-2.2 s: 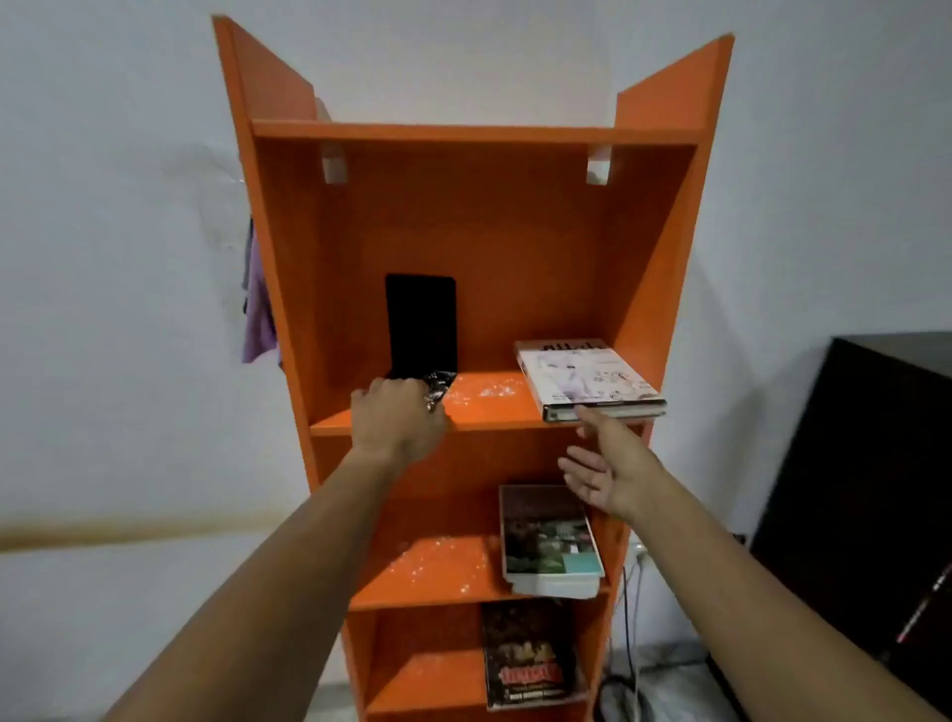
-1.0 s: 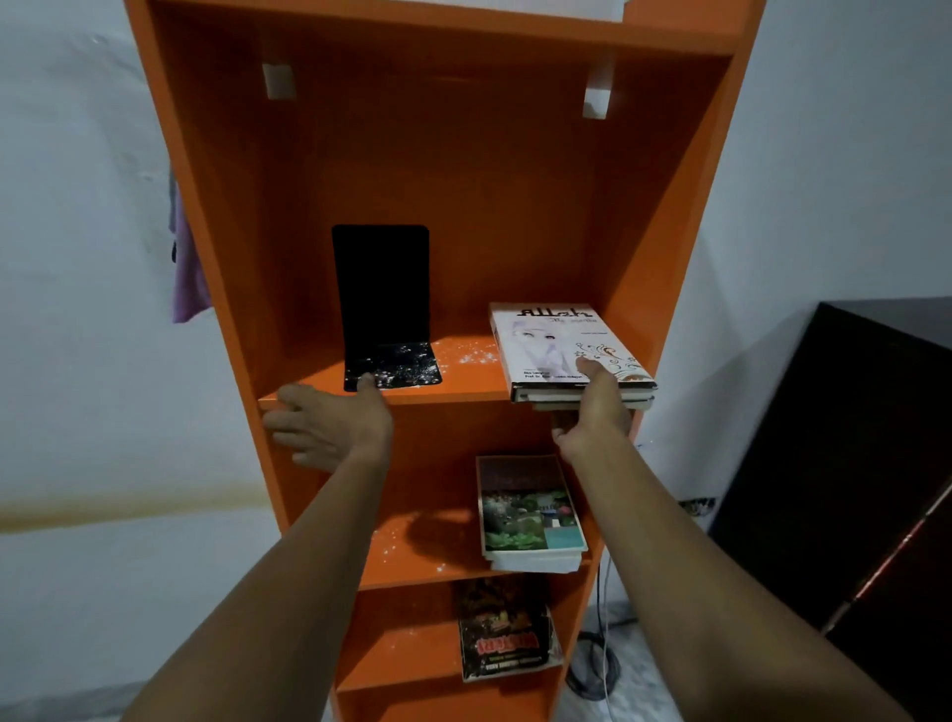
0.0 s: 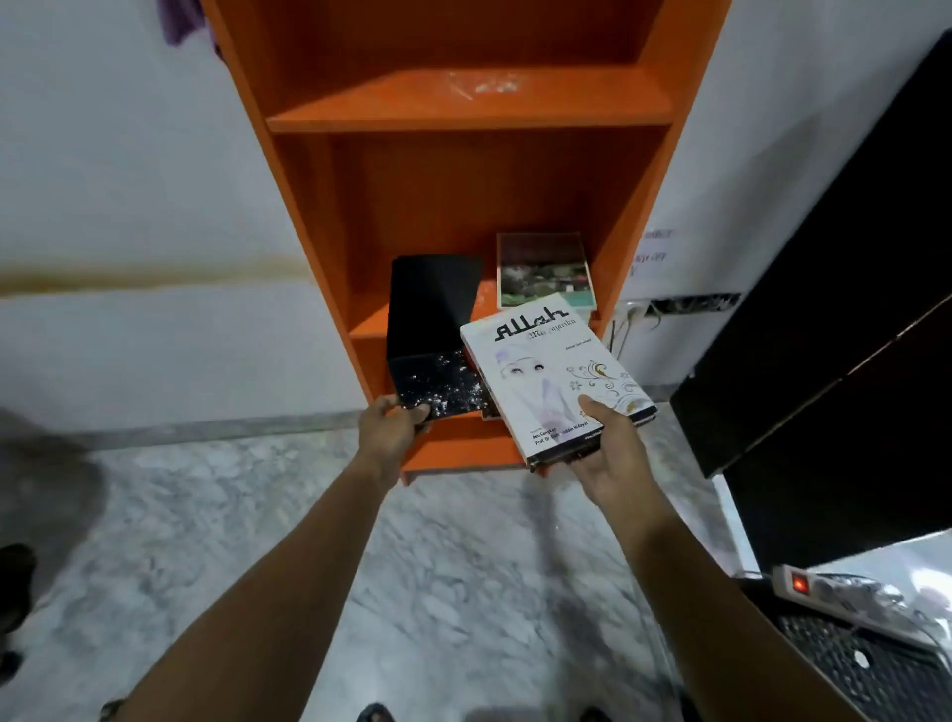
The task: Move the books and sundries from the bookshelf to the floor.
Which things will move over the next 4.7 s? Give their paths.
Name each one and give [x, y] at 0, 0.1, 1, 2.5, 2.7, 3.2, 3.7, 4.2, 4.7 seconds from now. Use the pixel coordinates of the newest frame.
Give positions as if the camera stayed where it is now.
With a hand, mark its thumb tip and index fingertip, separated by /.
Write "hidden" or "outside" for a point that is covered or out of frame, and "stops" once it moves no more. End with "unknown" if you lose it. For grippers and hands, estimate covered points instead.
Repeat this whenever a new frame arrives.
black metal bookend: [434, 342] [438, 387] [446, 541] [448, 551] stops
stack of books with white Allah cover: [555, 378] [540, 420] [502, 548] [500, 554] [500, 554] [500, 554] [500, 554] [500, 554] hidden
stack of books with blue-green garden cover: [544, 272] [544, 272] [544, 272] [544, 272] [544, 272] [543, 281] [536, 406] [513, 525] [516, 585]
worn dark Misteri magazine: [509, 348] [509, 348] hidden [500, 394] [488, 383] [472, 391] [450, 452] [443, 479] [518, 526]
left hand: [425, 410]/[417, 405] [431, 448]/[420, 442] [442, 570]/[434, 573] [481, 392]/[489, 398] [480, 397]/[484, 395] [472, 409]/[467, 411] [439, 485]/[440, 474] [437, 509]/[438, 499] [507, 554]/[512, 552]
right hand: [572, 405]/[584, 387] [558, 440]/[561, 431] [506, 572]/[511, 577] [510, 401]/[514, 403] [521, 356]/[537, 385] [539, 303]/[548, 313] [546, 444]/[536, 439] [506, 542]/[509, 537] [523, 586]/[520, 583]

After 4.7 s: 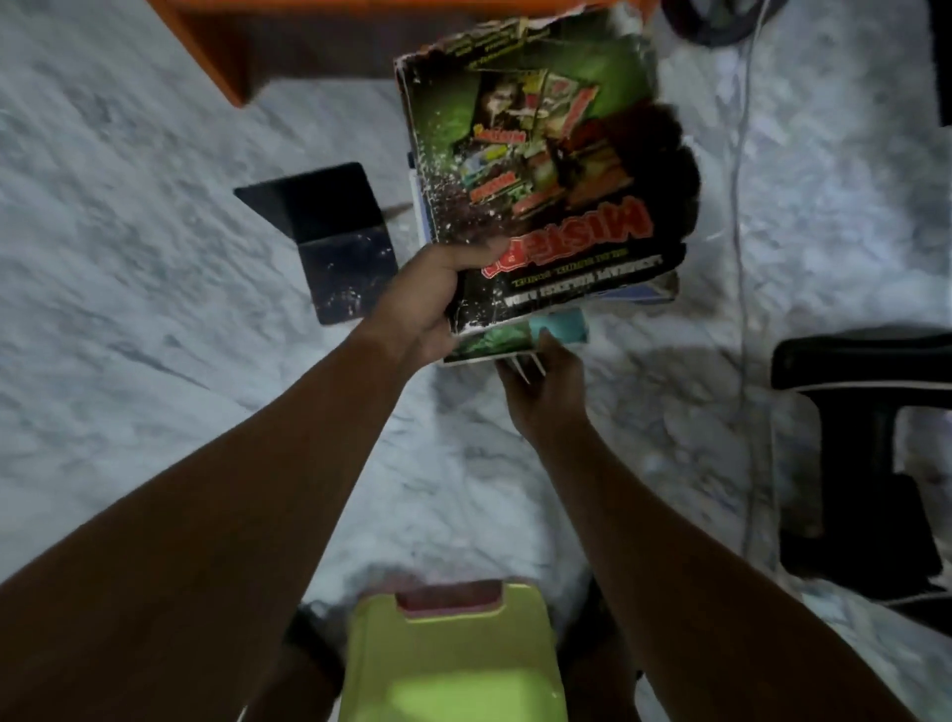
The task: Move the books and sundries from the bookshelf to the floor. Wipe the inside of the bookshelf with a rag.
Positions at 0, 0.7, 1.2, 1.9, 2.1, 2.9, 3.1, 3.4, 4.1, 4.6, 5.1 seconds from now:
worn dark Misteri magazine: [547, 171] outside hidden hidden hidden hidden hidden hidden hidden hidden hidden
right hand: [531, 337]/[522, 330] outside unknown

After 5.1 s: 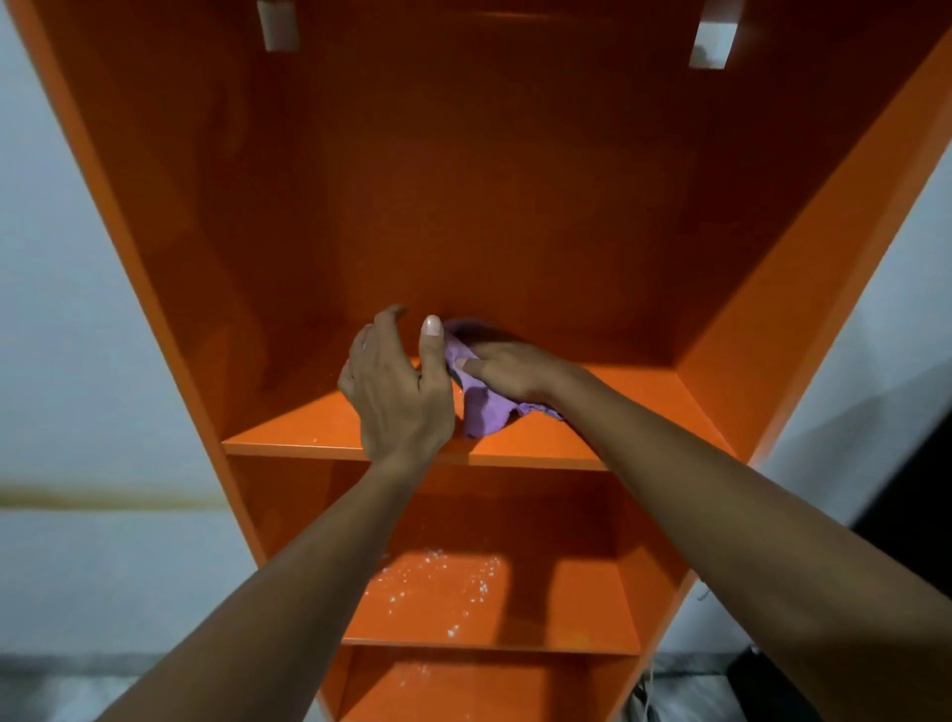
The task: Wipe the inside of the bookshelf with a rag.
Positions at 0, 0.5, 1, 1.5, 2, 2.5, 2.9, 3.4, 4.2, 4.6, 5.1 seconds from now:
purple and gray rag: [485, 387] [461, 481] [454, 399] [388, 378] [343, 433] [376, 474] [560, 491] [698, 471] [658, 452] [673, 540] [537, 551]
left hand: [427, 320]/[406, 309] [324, 361]/[294, 337] [221, 419]/[215, 413] [237, 412]/[234, 409] [239, 415]/[235, 414] [267, 493]/[216, 409] [421, 538]/[393, 432] [572, 477]/[541, 446] [541, 410]/[532, 422] [520, 435]/[510, 415] [424, 491]/[431, 425]
right hand: [451, 364]/[447, 360] [460, 470]/[422, 447] [464, 347]/[449, 324] [339, 330]/[340, 346] [296, 373]/[306, 377] [339, 465]/[361, 429] [559, 457]/[577, 444] [723, 501]/[714, 458] [609, 365]/[654, 388] [707, 479]/[671, 461] [566, 460]/[561, 431]

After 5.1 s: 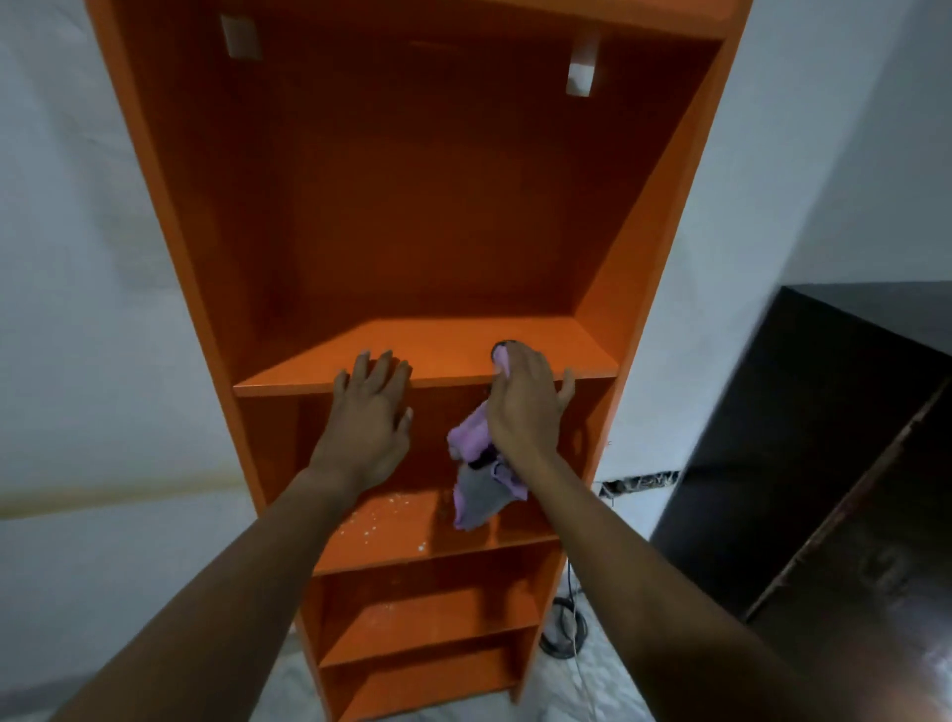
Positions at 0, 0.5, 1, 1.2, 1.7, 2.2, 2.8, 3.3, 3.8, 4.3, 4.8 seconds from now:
purple and gray rag: [488, 444] [477, 522] [569, 418] [461, 399] [318, 463] [417, 538] [524, 501] [507, 505] [481, 479] [438, 512] [420, 573]
left hand: [404, 406]/[401, 360] [408, 475]/[376, 408] [445, 449]/[428, 361] [393, 448]/[366, 365] [237, 455]/[224, 382] [378, 498]/[365, 461] [460, 463]/[457, 457] [444, 540]/[409, 490] [444, 537]/[407, 490] [440, 530]/[394, 486] [335, 549]/[303, 564]
right hand: [504, 372]/[498, 355] [491, 464]/[464, 449] [530, 380]/[535, 343] [445, 398]/[435, 351] [248, 373]/[247, 369] [403, 464]/[393, 452] [528, 471]/[529, 442] [495, 493]/[515, 484] [468, 470]/[470, 463] [426, 507]/[410, 486] [437, 560]/[418, 565]

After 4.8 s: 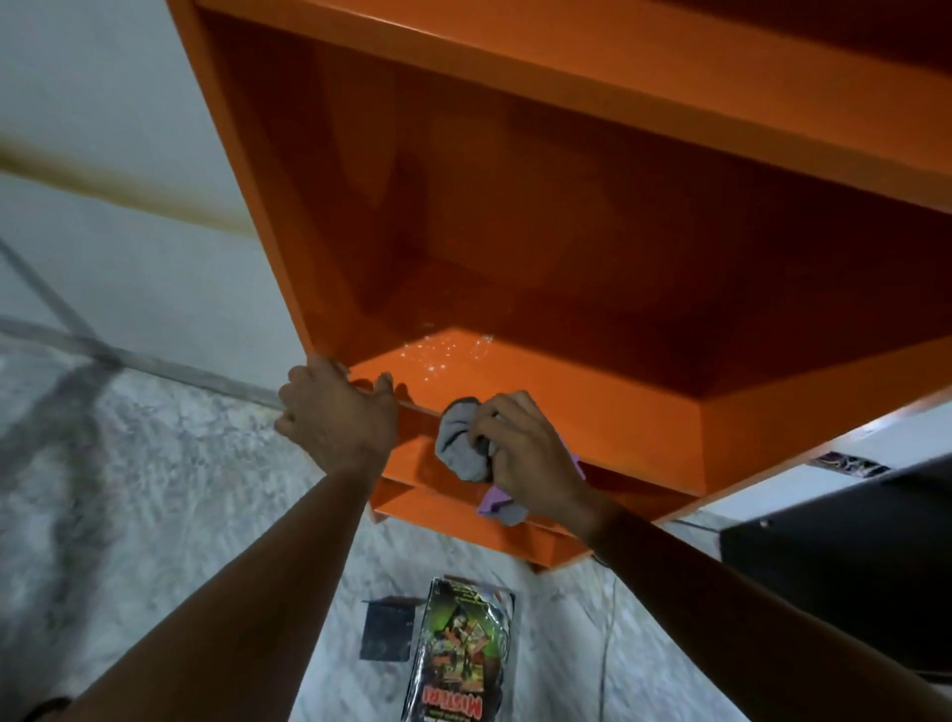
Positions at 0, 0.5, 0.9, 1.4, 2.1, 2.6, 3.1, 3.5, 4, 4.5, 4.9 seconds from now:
purple and gray rag: [479, 451] [510, 383] [474, 354] [411, 390] [420, 346] [354, 413] [411, 421] [413, 406] [623, 511] [544, 536] [568, 509]
left hand: [384, 373]/[339, 373] [335, 358]/[320, 360] [338, 358]/[324, 361] [337, 357]/[328, 365] [321, 360]/[320, 356] [324, 374]/[327, 362] [296, 402]/[313, 367] [364, 439]/[340, 381] [491, 494]/[473, 446] [476, 541]/[486, 513] [493, 497]/[497, 468]
right hand: [507, 446]/[480, 441] [504, 330]/[523, 310] [444, 287]/[443, 270] [387, 373]/[380, 361] [402, 270]/[403, 259] [341, 385]/[349, 380] [360, 394]/[374, 360] [377, 393]/[369, 367] [661, 499]/[671, 473] [597, 515]/[598, 488] [539, 489]/[569, 478]

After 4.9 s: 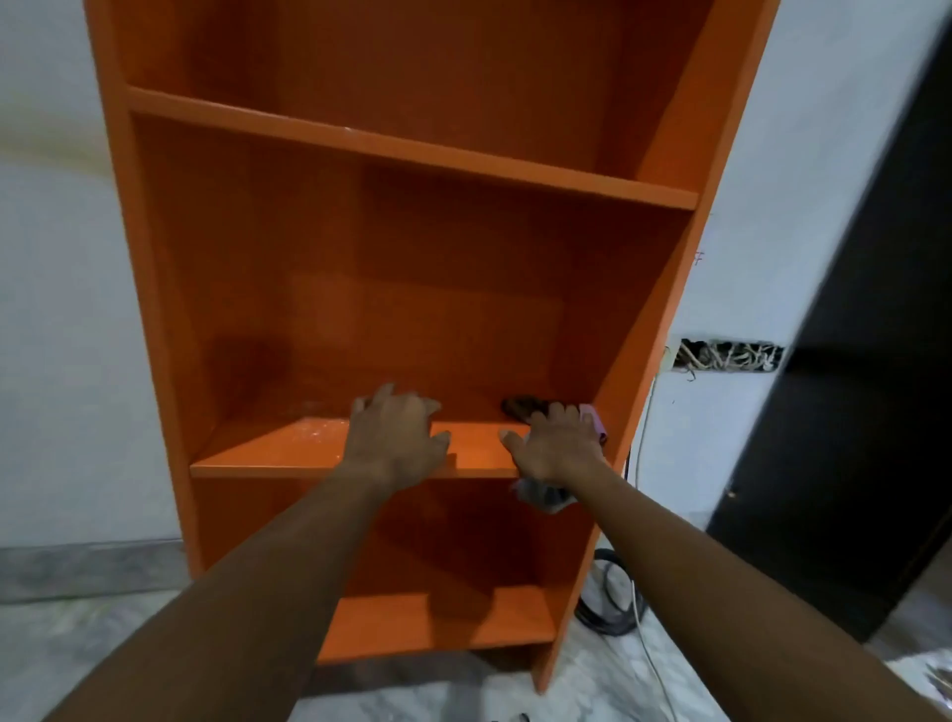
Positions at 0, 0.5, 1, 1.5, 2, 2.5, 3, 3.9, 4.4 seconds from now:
purple and gray rag: [550, 454] [523, 416] [438, 417] [406, 493] [364, 453] [385, 409] [313, 403] [265, 565] [289, 512]
left hand: [448, 427]/[438, 398] [415, 383]/[399, 371] [374, 361]/[370, 355] [317, 401]/[291, 361] [195, 446]/[179, 421] [187, 448]/[133, 396] [185, 448]/[135, 396] [167, 471]/[163, 428] [245, 500]/[216, 431]
right hand: [505, 430]/[533, 424] [496, 373]/[494, 365] [395, 371]/[394, 392] [379, 449]/[348, 444] [380, 388]/[359, 379] [351, 370]/[384, 360] [257, 368]/[272, 350] [254, 494]/[212, 499] [264, 442]/[272, 444]

